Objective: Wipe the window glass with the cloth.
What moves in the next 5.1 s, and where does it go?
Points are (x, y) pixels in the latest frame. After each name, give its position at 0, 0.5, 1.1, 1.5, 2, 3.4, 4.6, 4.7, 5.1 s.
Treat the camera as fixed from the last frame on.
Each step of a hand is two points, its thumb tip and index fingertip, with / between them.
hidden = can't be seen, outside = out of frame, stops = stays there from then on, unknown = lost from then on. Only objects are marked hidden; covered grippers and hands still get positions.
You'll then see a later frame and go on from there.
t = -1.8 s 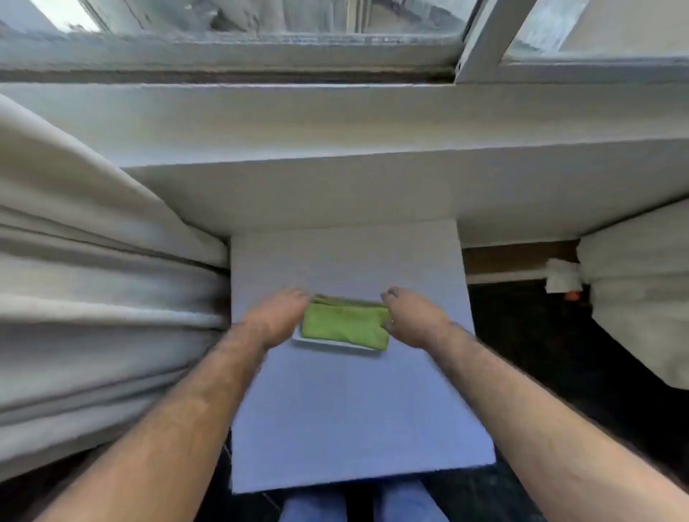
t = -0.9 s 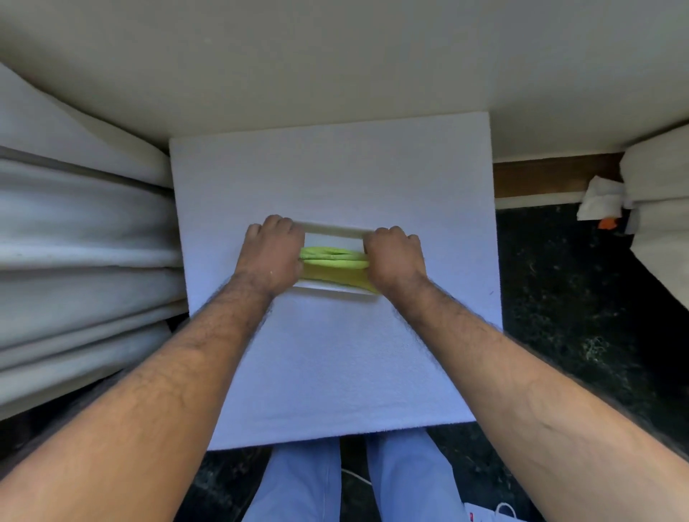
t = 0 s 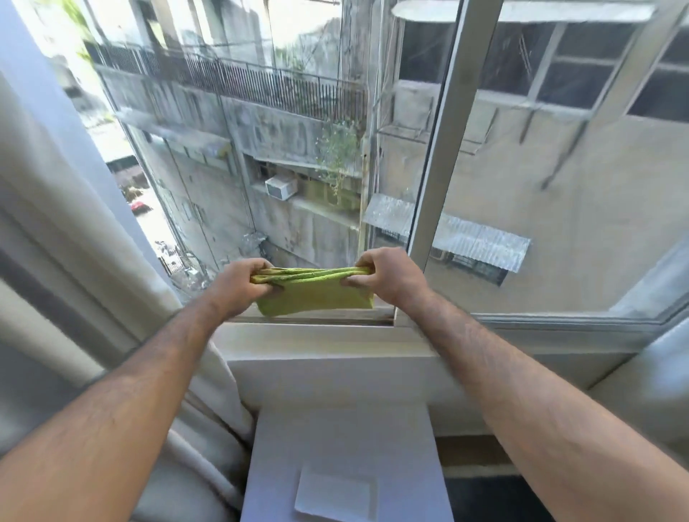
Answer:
folded green cloth: (314, 291) (285, 42) outside outside outside outside outside outside outside
left hand: (276, 291)/(279, 283) (226, 13)/outside outside outside outside outside outside outside outside
right hand: (341, 281)/(356, 276) (356, 38)/(375, 26) outside outside outside outside outside outside outside

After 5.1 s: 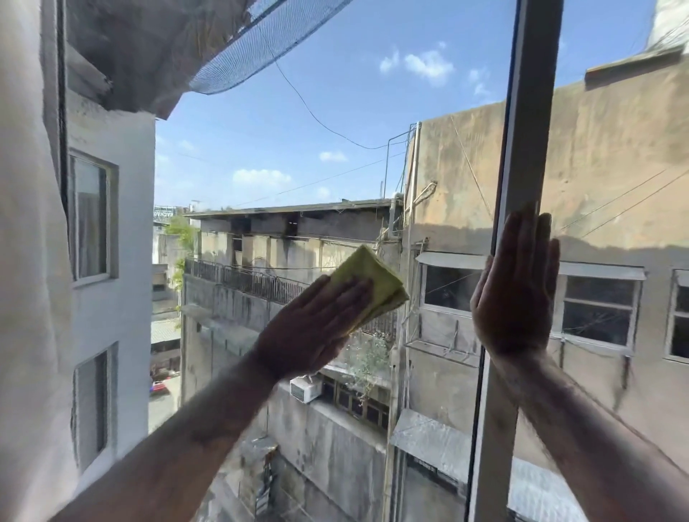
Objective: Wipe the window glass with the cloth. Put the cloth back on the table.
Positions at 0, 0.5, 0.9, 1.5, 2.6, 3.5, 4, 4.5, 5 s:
folded green cloth: (355, 294) (346, 269) (418, 287) (360, 246) (329, 211) (324, 245) (321, 257) (334, 261) (333, 341)
left hand: (345, 326)/(361, 291) (348, 300)/(351, 260) (417, 327)/(424, 282) (372, 279)/(362, 236) (352, 232)/(330, 192) (349, 265)/(326, 224) (300, 222)/(309, 180) (297, 227)/(305, 209) (280, 323)/(276, 324)
right hand: (510, 268)/(532, 214) (510, 265)/(532, 214) (506, 261)/(529, 215) (496, 255)/(530, 216) (476, 253)/(533, 213) (476, 253)/(532, 214) (475, 253)/(530, 215) (452, 260)/(513, 211) (380, 352)/(386, 344)

